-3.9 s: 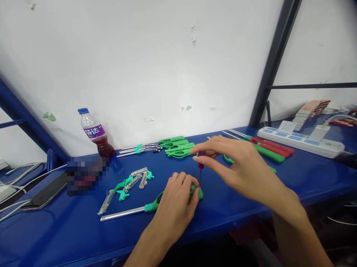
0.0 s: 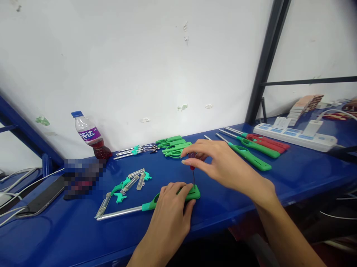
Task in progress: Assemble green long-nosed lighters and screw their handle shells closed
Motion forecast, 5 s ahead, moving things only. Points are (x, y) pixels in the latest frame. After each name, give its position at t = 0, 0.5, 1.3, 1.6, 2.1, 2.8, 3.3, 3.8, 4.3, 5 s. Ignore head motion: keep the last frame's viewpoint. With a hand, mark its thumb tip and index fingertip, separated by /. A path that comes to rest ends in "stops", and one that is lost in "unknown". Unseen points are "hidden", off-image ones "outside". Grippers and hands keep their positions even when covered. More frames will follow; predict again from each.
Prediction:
green long-nosed lighter: (153, 202) (153, 203) (149, 210) (169, 202) (164, 186) (166, 179) (163, 183) (161, 186) (158, 186) (157, 189)
small red-handled screwdriver: (192, 168) (193, 166) (194, 166) (196, 159) (205, 150) (211, 175) (233, 189) hidden hidden (207, 172)
left hand: (190, 198)/(195, 187) (188, 196)/(194, 188) (185, 200)/(187, 184) (172, 203)/(176, 196) (162, 190)/(174, 178) (166, 184)/(174, 174) (165, 177)/(170, 178) (173, 186)/(172, 183) (165, 186)/(168, 186) (161, 195)/(164, 175)
right hand: (184, 161)/(181, 160) (191, 157)/(180, 152) (189, 157)/(180, 153) (194, 148)/(185, 145) (201, 139)/(193, 138) (191, 165)/(187, 166) (178, 180)/(193, 180) (170, 183)/(201, 182) (166, 202)/(182, 189) (168, 202)/(168, 174)

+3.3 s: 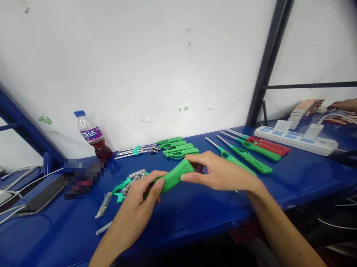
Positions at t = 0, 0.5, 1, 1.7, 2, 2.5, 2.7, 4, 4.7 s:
green long-nosed lighter: (165, 184) (162, 187) (161, 187) (159, 190) (157, 193) (151, 184) (149, 178) (157, 198) (177, 197)
small red-handled screwdriver: (235, 191) hidden hidden (210, 174) hidden hidden hidden (196, 166) (189, 164)
left hand: (167, 178)/(171, 178) (174, 187)/(174, 184) (167, 187)/(169, 187) (163, 196)/(166, 176) (158, 200)/(162, 179) (158, 192)/(155, 169) (150, 185)/(148, 169) (156, 203)/(158, 195) (187, 194)/(191, 186)
right hand: (180, 181)/(194, 182) (172, 184)/(203, 184) (169, 202)/(184, 190) (171, 203)/(170, 174) (176, 196)/(170, 184) (185, 180)/(173, 179) (188, 175)/(175, 172) (199, 167)/(195, 165) (184, 158)/(183, 157)

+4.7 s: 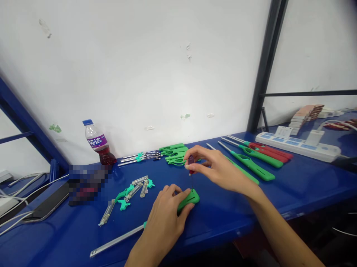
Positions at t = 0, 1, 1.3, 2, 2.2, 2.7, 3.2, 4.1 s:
right hand: (187, 165)/(185, 164) (187, 165)/(185, 163) (188, 165)/(185, 164) (188, 164)/(185, 164) (188, 165)/(185, 165) (187, 166)/(184, 166) (187, 165)/(183, 166) (186, 167)/(174, 165)

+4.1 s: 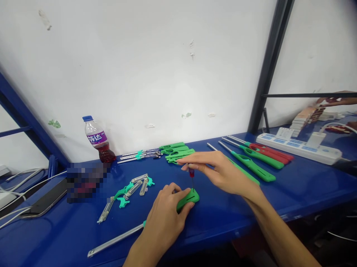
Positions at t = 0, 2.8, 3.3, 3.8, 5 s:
green long-nosed lighter: (180, 203) (158, 218) (158, 218) (158, 218) (172, 201)
right hand: (188, 166)/(175, 163) (188, 173)/(181, 160) unknown

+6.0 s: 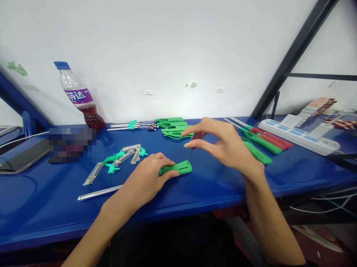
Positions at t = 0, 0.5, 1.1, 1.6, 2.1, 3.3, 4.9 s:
green long-nosed lighter: (163, 171) (163, 171) (163, 170) (163, 171) (164, 171) (238, 142) (227, 148)
small red-handled screwdriver: (193, 145) (191, 145) (193, 142) (193, 144) (201, 139) (191, 162) (191, 162)
left hand: (178, 171)/(177, 166) (178, 171)/(177, 166) (179, 170)/(177, 166) (179, 170)/(176, 166) (179, 171)/(176, 166) (151, 156)/(155, 136) (131, 134)/(131, 128)
right hand: (186, 143)/(181, 137) (190, 138)/(177, 128) (191, 137)/(179, 126) (188, 139)/(180, 132) (195, 132)/(192, 128) (242, 153)/(237, 161) (185, 147)/(186, 142)

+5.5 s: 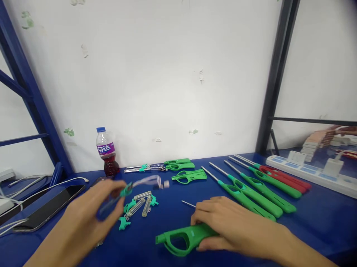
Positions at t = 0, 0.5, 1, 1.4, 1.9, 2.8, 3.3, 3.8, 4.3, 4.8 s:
green handle shell base half: (189, 240) (187, 243) (188, 244) (191, 250) (191, 250) (190, 250) stops
green handle shell cover half: (194, 233) (210, 193) stops
metal lighter nozzle with wires: (128, 189) (137, 244) (146, 248) (155, 245) (153, 250) (151, 251) (149, 252) (148, 256) (149, 259) (154, 258)
left hand: (121, 196)/(125, 187) (124, 253)/(138, 237) (137, 257)/(152, 239) (144, 259)/(158, 238) (140, 261)/(156, 243) (151, 252)/(158, 243) (146, 254)/(154, 238) (148, 255)/(157, 246) (148, 257)/(160, 251) (147, 261)/(164, 251)
right hand: (198, 255)/(195, 232) (207, 197)/(205, 189) (200, 259)/(189, 211) (205, 258)/(193, 221) (203, 258)/(192, 236) (203, 256)/(195, 233) (202, 257)/(195, 240) (203, 258)/(196, 244) (203, 255)/(199, 250) (204, 256)/(198, 249)

